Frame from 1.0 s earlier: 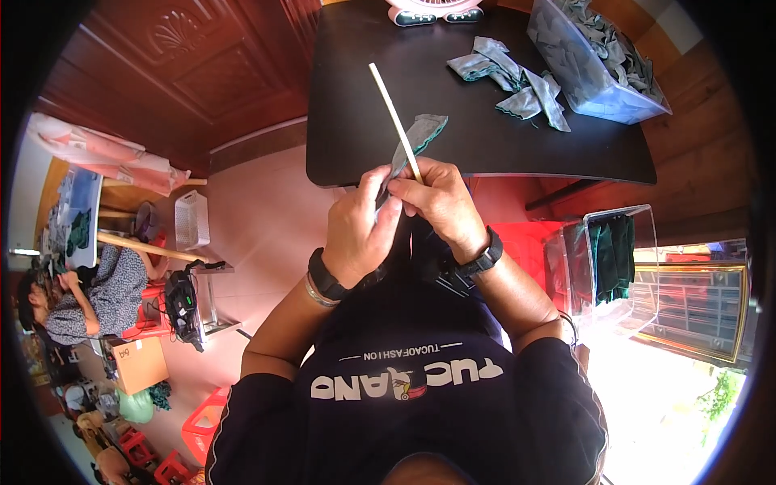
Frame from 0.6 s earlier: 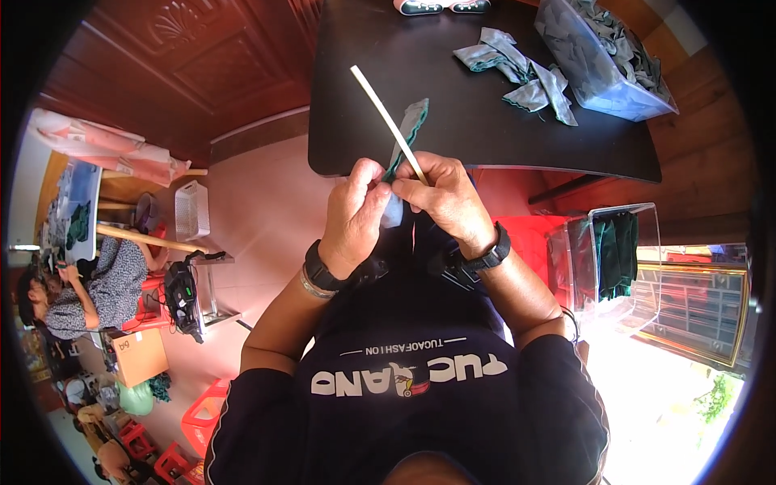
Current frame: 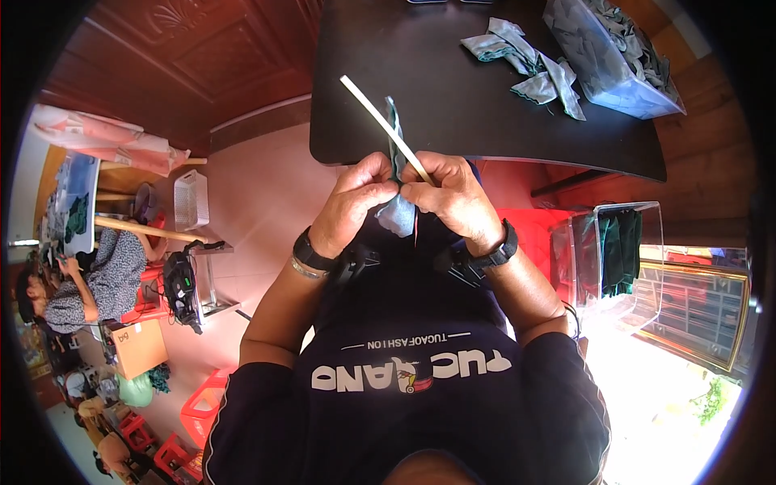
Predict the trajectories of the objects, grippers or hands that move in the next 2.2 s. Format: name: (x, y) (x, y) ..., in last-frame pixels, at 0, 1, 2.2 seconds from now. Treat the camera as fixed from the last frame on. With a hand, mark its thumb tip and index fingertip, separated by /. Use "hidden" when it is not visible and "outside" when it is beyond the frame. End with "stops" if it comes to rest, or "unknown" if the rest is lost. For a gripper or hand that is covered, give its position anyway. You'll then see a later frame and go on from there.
pale wooden stick: (389, 131) (383, 148) (394, 159)
grey and green fabric piece: (396, 171) (386, 176) (380, 190)
left hand: (392, 187)/(386, 187) (387, 193)/(396, 184) (362, 171)/(385, 167)

